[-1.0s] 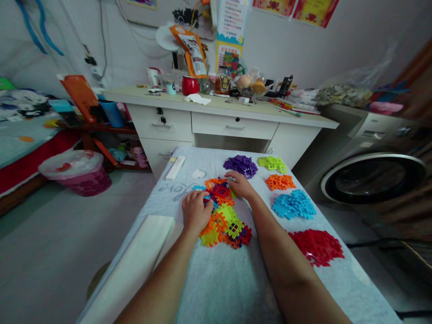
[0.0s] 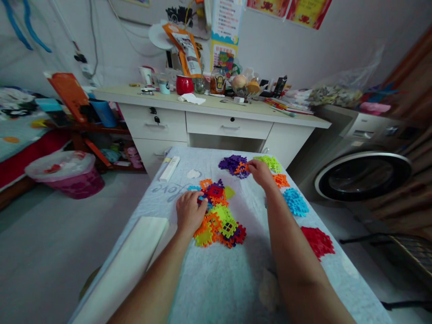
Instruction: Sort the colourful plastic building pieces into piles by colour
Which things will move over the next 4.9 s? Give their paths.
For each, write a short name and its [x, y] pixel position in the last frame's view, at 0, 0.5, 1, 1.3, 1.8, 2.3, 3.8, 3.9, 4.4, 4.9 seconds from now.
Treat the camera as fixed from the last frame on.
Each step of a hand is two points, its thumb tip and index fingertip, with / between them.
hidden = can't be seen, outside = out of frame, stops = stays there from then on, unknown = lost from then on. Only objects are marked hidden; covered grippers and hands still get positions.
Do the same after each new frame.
orange plastic building piece: [242, 168] [271, 179] hidden hidden hidden hidden hidden hidden hidden hidden
red square building piece: [215, 191] [215, 191] [215, 191] [215, 191] [216, 191] [236, 190] hidden hidden hidden hidden
lime green square window piece: [228, 227] [228, 227] [228, 227] [228, 227] [228, 227] [228, 227] [228, 227] [228, 227] [229, 228] [238, 217]
right hand: [250, 167]/[244, 167] [272, 174]/[269, 175] [268, 174]/[265, 171] [240, 188]/[236, 188] [217, 195]/[218, 191] [241, 188]/[239, 194] [255, 231]/[252, 224] [240, 237]/[239, 222] [231, 239]/[231, 230] [244, 219]/[240, 220]

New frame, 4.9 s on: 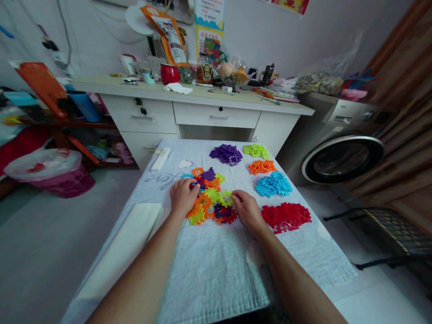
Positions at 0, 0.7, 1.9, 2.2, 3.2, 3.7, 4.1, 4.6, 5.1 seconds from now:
lime green square window piece: [227, 198] [236, 187] [252, 156] [256, 149] hidden hidden hidden hidden hidden
orange open-frame building piece: hidden [213, 183] [213, 183] [213, 183] [213, 184] [214, 184] [218, 183] [249, 163] [259, 163]
right hand: [232, 198]/[229, 199] [240, 185]/[240, 182] unknown

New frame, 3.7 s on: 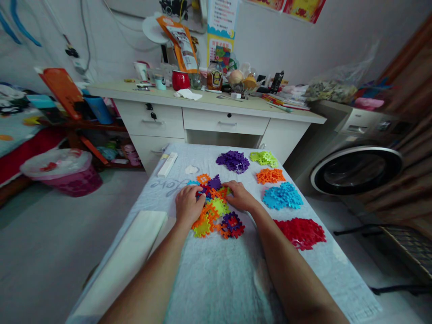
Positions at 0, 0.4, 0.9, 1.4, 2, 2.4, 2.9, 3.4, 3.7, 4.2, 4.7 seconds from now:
orange open-frame building piece: [220, 193] [224, 193] [258, 173] [268, 173] hidden hidden hidden hidden hidden hidden hidden
small lime green building piece: [227, 188] [227, 188] [227, 188] [227, 188] [227, 188] [227, 188] [227, 191] [250, 167] [270, 159] [262, 158] [262, 159]
right hand: [228, 198]/[222, 190] [232, 197]/[230, 192] [265, 173]/[263, 173] [275, 172]/[270, 173] [270, 168]/[267, 165] [243, 186]/[239, 186] [232, 196]/[226, 189] [256, 169]/[254, 173] [270, 155]/[272, 153] [262, 155]/[264, 156] [262, 156]/[263, 157]

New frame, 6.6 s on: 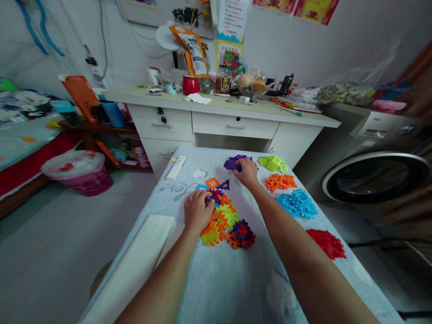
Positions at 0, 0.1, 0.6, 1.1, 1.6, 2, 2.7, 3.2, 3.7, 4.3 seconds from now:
purple triangular building piece: [225, 185] [225, 185] [225, 185] [224, 185] [227, 188] [228, 186] [241, 158] [241, 159] hidden hidden
left hand: [211, 201]/[212, 197] [211, 200]/[212, 197] [211, 201]/[212, 197] [211, 201]/[212, 197] [211, 201]/[212, 197] [211, 201]/[212, 197] [213, 200]/[212, 197] [212, 199]/[211, 196] [204, 199]/[201, 189] [208, 201]/[208, 194]
right hand: [236, 171]/[236, 165] [235, 168]/[235, 163] [229, 167]/[229, 164] [230, 188]/[224, 180] [229, 193]/[228, 185] [230, 191]/[229, 182] [244, 161]/[242, 155] [245, 162]/[241, 154] [217, 184]/[211, 178] [219, 187]/[217, 185]

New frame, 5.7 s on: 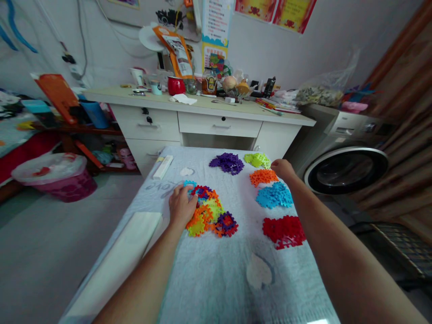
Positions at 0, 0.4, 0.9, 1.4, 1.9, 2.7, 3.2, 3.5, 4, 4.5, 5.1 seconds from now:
purple ring gear piece: [226, 221] [226, 221] [227, 220] [231, 201] [227, 169] hidden hidden hidden hidden hidden hidden
small orange building piece: hidden hidden hidden hidden [212, 196] [213, 195] [215, 196] [219, 197] [242, 169] [255, 172] [249, 175]
right hand: [273, 168]/[271, 168] [230, 194]/[228, 190] [226, 225]/[224, 213] [233, 200]/[236, 198] [226, 170]/[227, 168] [217, 192]/[214, 190] [216, 198]/[214, 194] [219, 192]/[223, 189] [248, 166]/[247, 166] [263, 170]/[257, 169] [259, 172]/[255, 171]

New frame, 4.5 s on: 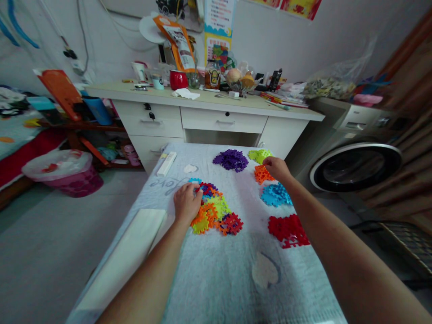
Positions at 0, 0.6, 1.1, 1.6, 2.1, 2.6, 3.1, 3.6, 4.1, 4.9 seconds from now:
solid lime green building piece: [221, 207] [221, 207] [221, 207] [222, 207] [224, 202] [253, 156] [268, 154] [258, 154] [257, 156] hidden
right hand: [269, 167]/[262, 166] [265, 170]/[261, 168] [230, 201]/[226, 194] [219, 208]/[219, 201] [228, 198]/[228, 198] [255, 158]/[258, 156] [272, 152]/[274, 150] [260, 151]/[262, 149] [259, 153]/[261, 150] [216, 187]/[209, 183]

